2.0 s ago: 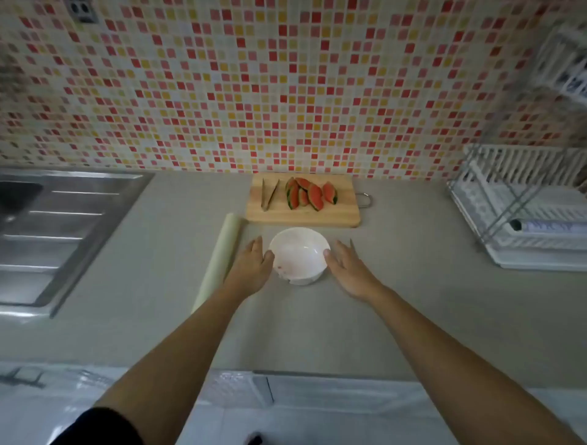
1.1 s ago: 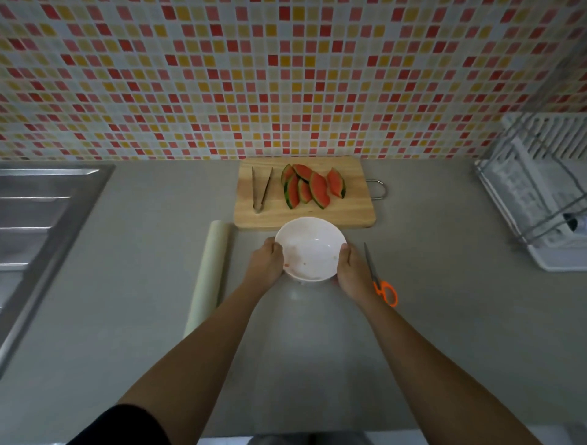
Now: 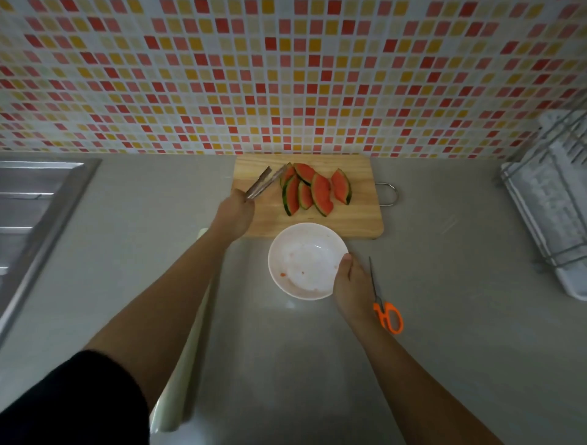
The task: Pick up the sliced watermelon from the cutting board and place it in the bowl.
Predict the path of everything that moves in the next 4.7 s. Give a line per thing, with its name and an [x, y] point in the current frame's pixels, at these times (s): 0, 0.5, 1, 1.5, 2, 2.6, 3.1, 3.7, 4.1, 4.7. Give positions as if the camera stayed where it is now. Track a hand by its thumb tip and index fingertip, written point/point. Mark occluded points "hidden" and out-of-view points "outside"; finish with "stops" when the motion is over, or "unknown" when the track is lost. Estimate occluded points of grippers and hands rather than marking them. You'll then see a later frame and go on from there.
metal tongs: [260, 186] [271, 207] [268, 254] [271, 235] [287, 203] [287, 263] [295, 191] [300, 201] [294, 261] [264, 191]
watermelon slice: [291, 195] [290, 196] [294, 253] [299, 269] stops
watermelon slice: [305, 195] [305, 195] [305, 195] [305, 195] [306, 193] [313, 262] [314, 256] stops
watermelon slice: [321, 194] [321, 194] [321, 194] [321, 194] [321, 194] [321, 194] [321, 194] [327, 194] [319, 268] [319, 270]
left hand: [248, 197]/[243, 199] [262, 206]/[255, 223] [256, 249]/[246, 260] [267, 216]/[241, 226] [276, 204]/[275, 212] [277, 250]/[265, 261] [286, 188]/[269, 205] [281, 201]/[279, 213] [286, 247]/[274, 254] [257, 189]/[243, 209]

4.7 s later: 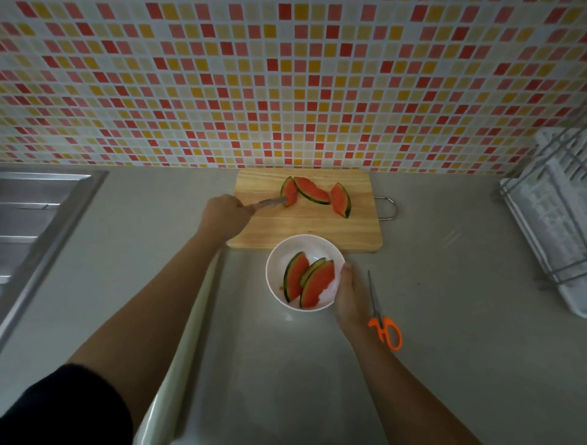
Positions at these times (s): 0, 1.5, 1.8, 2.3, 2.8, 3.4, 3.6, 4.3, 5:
metal tongs: [264, 204] [278, 262] [279, 266] [284, 190] [296, 185] [312, 183] [314, 188] [270, 260] [261, 263]
watermelon slice: [289, 191] [298, 262] [296, 265] [290, 267] stops
watermelon slice: [312, 191] [312, 191] [312, 191] [312, 191] [323, 183] [334, 183] [331, 184] [301, 259] [297, 276]
left hand: [257, 202]/[243, 221] [264, 248]/[256, 258] [270, 252]/[246, 260] [278, 186]/[267, 204] [290, 184]/[281, 202] [302, 184]/[296, 198] [304, 189]/[298, 202] [255, 256]/[256, 265] [250, 243]/[231, 254]

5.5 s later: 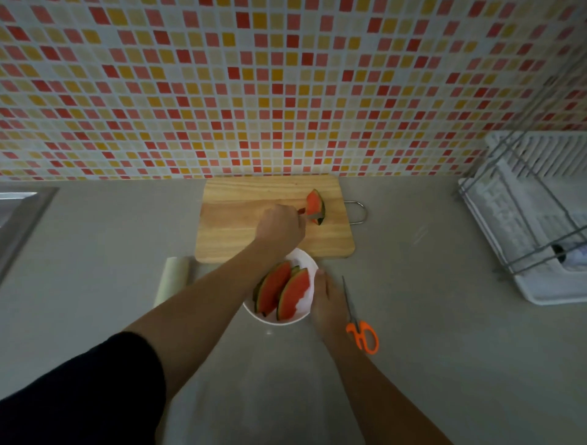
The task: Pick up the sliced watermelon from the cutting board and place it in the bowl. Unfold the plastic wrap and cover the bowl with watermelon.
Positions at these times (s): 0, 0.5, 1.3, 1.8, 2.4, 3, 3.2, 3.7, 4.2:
white bowl: [281, 287] [282, 288] [280, 284] [281, 285] [280, 284] [279, 284] [281, 288] [275, 341] [276, 342]
metal tongs: [305, 215] [289, 242] [256, 295] [225, 216] [230, 206] [227, 211] stops
watermelon slice: [316, 206] [311, 207] [289, 281] [293, 326] stops
left hand: [302, 211]/[288, 224] [292, 213]/[286, 223] [250, 306]/[242, 293] [212, 231]/[210, 235] [228, 220]/[224, 223] [227, 230]/[230, 241] [240, 270]/[247, 290] [228, 320]/[235, 343] [135, 309]/[142, 315]
right hand: [320, 271]/[309, 281] [318, 272]/[308, 277] [320, 270]/[302, 280] [321, 269]/[303, 283] [323, 270]/[310, 276] [318, 268]/[301, 278] [323, 273]/[306, 285] [322, 317]/[305, 338] [321, 318]/[306, 332]

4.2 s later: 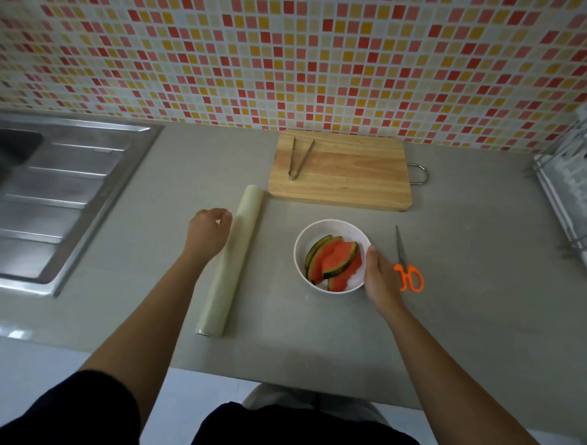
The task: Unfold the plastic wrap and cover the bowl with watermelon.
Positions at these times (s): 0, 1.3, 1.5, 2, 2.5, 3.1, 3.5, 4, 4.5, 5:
roll of plastic wrap: [233, 257] [324, 241] [327, 243] [325, 247] [325, 258] [333, 269] [332, 264] [328, 259] [331, 254] [331, 244]
left hand: [225, 212]/[227, 221] [340, 198]/[344, 204] [339, 197]/[345, 203] [343, 189]/[344, 193] [340, 197]/[346, 216] [356, 207]/[360, 230] [358, 203]/[363, 222] [351, 201]/[349, 210] [357, 199]/[353, 211] [356, 193]/[353, 207]
right hand: [374, 247]/[358, 260] [366, 165]/[366, 165] [369, 162]/[366, 163] [366, 150]/[363, 155] [387, 171]/[377, 173] [399, 200]/[390, 200] [374, 210]/[370, 214] [381, 212]/[375, 228] [377, 222]/[375, 231] [380, 231]/[382, 238]

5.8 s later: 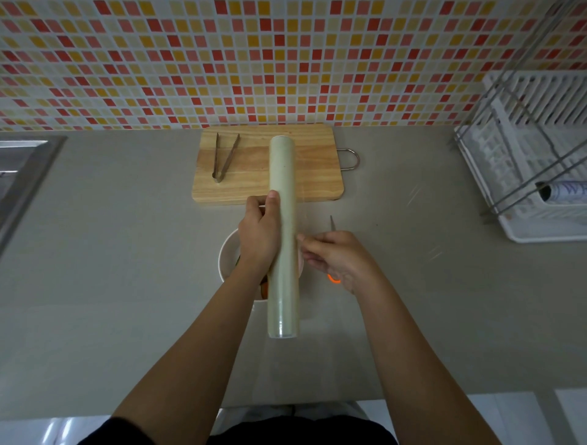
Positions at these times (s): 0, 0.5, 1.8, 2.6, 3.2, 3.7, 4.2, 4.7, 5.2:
roll of plastic wrap: [283, 235] [282, 228] [281, 224] [277, 212] [281, 219] [283, 234] [286, 249] [277, 252] [286, 260]
left hand: [272, 190]/[276, 204] [270, 184]/[274, 197] [275, 186]/[275, 205] [274, 183]/[280, 199] [290, 188]/[272, 199] [297, 207]/[275, 209] [292, 219]/[280, 223] [273, 218]/[275, 222] [287, 228]/[277, 226]
right hand: [296, 233]/[299, 243] [300, 235]/[302, 249] [291, 263]/[288, 270] [294, 271]/[297, 273] [302, 284]/[304, 281] [340, 227]/[318, 239] [312, 218]/[304, 238] [328, 213]/[308, 226] [304, 182]/[301, 193]

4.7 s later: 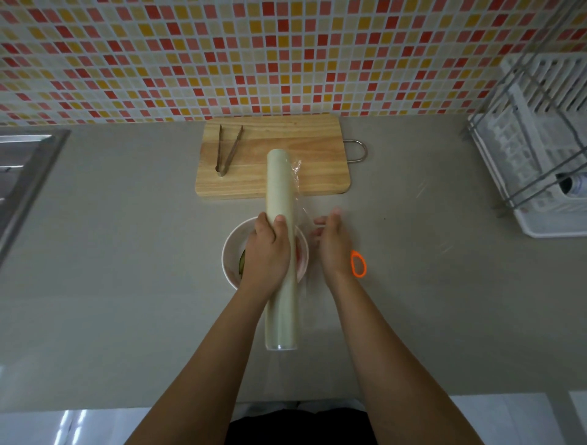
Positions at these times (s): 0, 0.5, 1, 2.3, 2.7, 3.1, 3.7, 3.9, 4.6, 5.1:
roll of plastic wrap: [282, 248] [291, 256] [287, 264] [279, 264] [280, 263] [279, 264] [271, 264] [266, 264] stops
left hand: [277, 213]/[279, 217] [291, 224]/[281, 221] [284, 229]/[282, 230] [296, 252]/[262, 230] [295, 253]/[261, 230] [296, 252]/[264, 229] [281, 245]/[271, 229] [279, 249]/[260, 219] [266, 252]/[256, 220] [271, 252]/[260, 221]
right hand: [334, 207]/[314, 221] [309, 175]/[306, 186] [326, 186]/[312, 213] [304, 222]/[298, 235] [301, 231]/[296, 232] [304, 220]/[280, 227] [304, 228]/[284, 244] [304, 229]/[285, 241] [314, 242]/[307, 265] [282, 307]/[283, 312]

